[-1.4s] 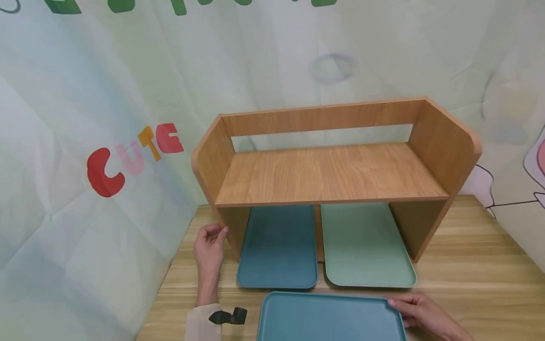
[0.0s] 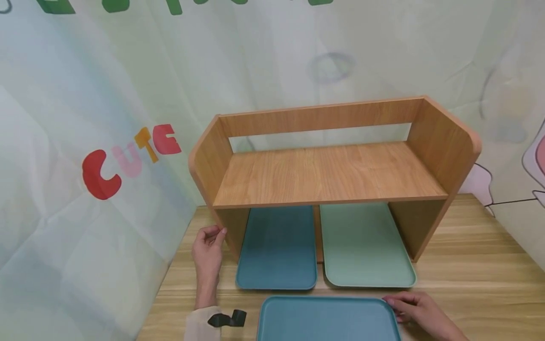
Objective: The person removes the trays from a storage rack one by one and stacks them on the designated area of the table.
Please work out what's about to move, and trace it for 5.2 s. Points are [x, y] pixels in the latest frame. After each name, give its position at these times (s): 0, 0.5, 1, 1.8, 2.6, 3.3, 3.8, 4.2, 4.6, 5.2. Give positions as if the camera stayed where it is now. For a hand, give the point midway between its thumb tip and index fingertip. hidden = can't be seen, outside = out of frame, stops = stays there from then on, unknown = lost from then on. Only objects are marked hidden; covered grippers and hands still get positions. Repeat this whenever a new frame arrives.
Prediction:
light green plastic tray: [363, 241] [363, 241] [363, 241] [363, 241] [364, 240] [362, 240] [364, 239] [363, 240] [361, 242] [354, 249]
right hand: [374, 299] [378, 291] [386, 287] [390, 282] [388, 282] [388, 279] [392, 279] [393, 278] [395, 281] [397, 287]

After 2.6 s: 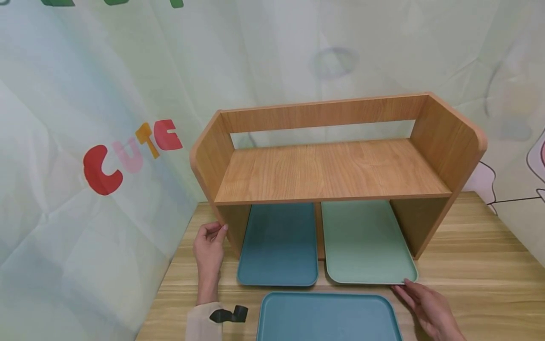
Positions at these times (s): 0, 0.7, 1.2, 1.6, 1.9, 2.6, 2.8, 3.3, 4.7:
light green plastic tray: [365, 238] [363, 237] [366, 237] [365, 237] [362, 240] [355, 247] [355, 247] [353, 248] [339, 262]

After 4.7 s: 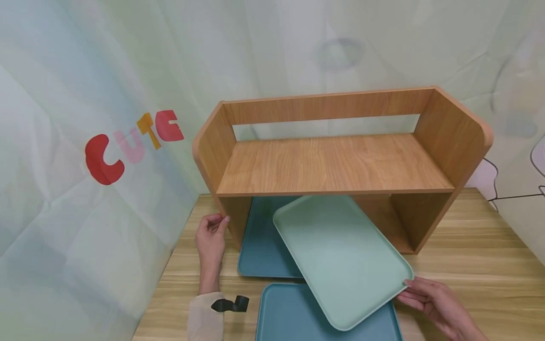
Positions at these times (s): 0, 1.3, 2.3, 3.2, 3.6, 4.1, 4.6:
light green plastic tray: [340, 256] [330, 284] [331, 307] [332, 315] [331, 317] stops
right hand: [393, 282] [390, 289] [392, 301] [383, 302] stops

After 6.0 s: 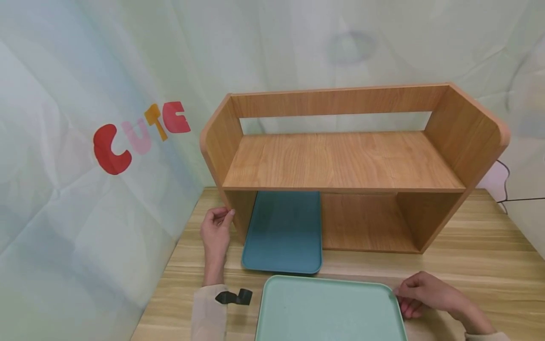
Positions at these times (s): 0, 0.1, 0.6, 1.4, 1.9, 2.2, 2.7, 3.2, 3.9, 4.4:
right hand: [385, 295] [384, 291] [377, 270] [350, 257] [331, 254] [322, 254] [311, 257] [308, 257] [307, 258] [309, 253]

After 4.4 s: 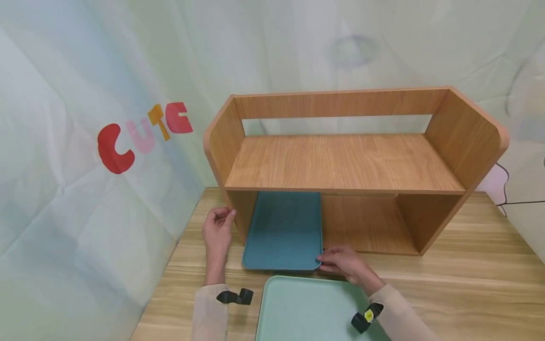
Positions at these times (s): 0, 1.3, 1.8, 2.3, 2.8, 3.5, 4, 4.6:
blue plastic tray: [284, 228] [289, 228] [301, 232] [314, 244] [317, 255] [319, 276] [321, 285] [326, 298]
right hand: [309, 254] [318, 249] [335, 251] [353, 259] [362, 263] [369, 267] [370, 271] [373, 275]

